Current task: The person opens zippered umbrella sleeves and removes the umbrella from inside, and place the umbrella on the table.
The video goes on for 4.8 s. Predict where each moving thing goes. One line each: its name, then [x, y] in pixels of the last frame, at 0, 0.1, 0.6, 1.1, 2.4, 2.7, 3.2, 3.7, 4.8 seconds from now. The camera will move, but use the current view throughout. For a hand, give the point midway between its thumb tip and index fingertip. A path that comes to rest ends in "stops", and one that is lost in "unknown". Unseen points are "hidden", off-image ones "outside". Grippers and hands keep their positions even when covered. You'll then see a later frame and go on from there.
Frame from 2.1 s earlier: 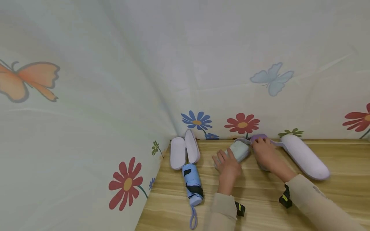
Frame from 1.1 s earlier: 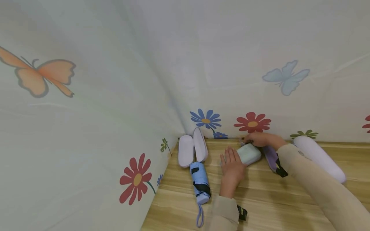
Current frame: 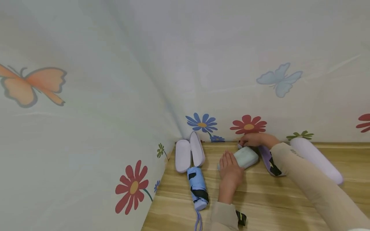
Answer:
mint green umbrella case: [240, 160] [240, 160] [240, 160] [240, 160] [239, 159] [237, 157] [234, 154] stops
right hand: [237, 146] [237, 146] [238, 146] [238, 145] [247, 145] stops

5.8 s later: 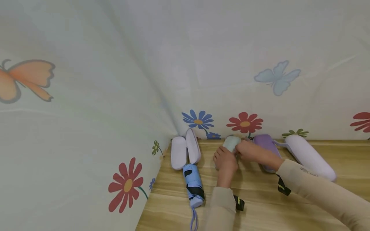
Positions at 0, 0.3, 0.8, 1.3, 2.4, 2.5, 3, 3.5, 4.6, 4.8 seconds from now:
left hand: [223, 148] [225, 153] [228, 155] [229, 154] [234, 152] [235, 151] [228, 149] [226, 146] [219, 146] [219, 146]
right hand: [235, 153] [236, 151] [237, 152] [242, 161] [247, 158] [246, 159] [248, 158] [244, 156] [231, 164] [230, 164]

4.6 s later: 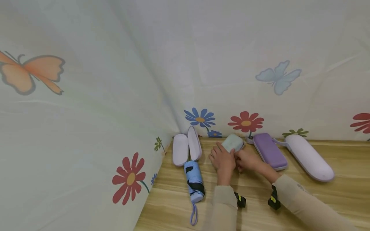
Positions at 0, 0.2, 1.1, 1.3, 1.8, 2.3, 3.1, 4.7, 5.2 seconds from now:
mint green umbrella case: [229, 149] [229, 149] [229, 149] [230, 151] [240, 162] [238, 163] [233, 149] [224, 148] [225, 147]
left hand: [220, 144] [220, 144] [223, 149] [225, 151] [230, 155] [246, 159] [241, 157] [216, 157] [222, 160]
right hand: [231, 162] [230, 162] [235, 156] [238, 149] [246, 145] [248, 149] [246, 152] [229, 146] [231, 146]

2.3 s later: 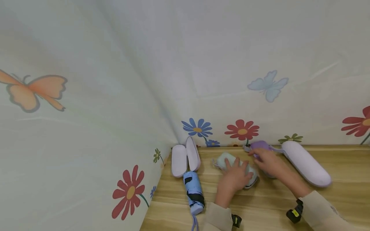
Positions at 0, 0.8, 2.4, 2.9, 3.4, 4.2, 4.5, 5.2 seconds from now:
mint green umbrella case: [237, 170] [231, 157] [222, 155] [223, 155] [223, 155] [224, 155] [224, 155] hidden
left hand: [244, 166] [240, 164] [215, 165] [221, 168] [226, 162] stops
right hand: [245, 156] [244, 158] [227, 153] [229, 153] [230, 152] [231, 145] [230, 146] [227, 148]

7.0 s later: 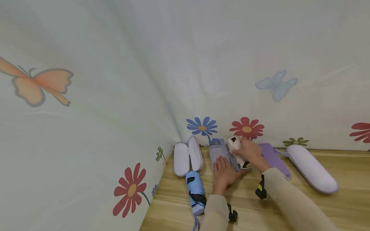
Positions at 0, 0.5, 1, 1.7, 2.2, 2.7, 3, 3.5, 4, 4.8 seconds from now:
mint green umbrella case: [227, 157] [227, 156] [226, 154] [226, 152] [223, 151] [222, 151] [222, 151] [220, 151] stops
beige folded umbrella: [240, 153] [244, 158] [256, 176] [252, 197] [241, 187] [244, 185] stops
left hand: [230, 162] [229, 161] [227, 159] [224, 158] [220, 156] [220, 157] [220, 159] [218, 161] [229, 156] [281, 167]
right hand: [232, 145] [237, 150] [247, 166] [241, 185] [231, 176] [234, 171] [235, 172] [232, 171] [249, 165] [307, 164]

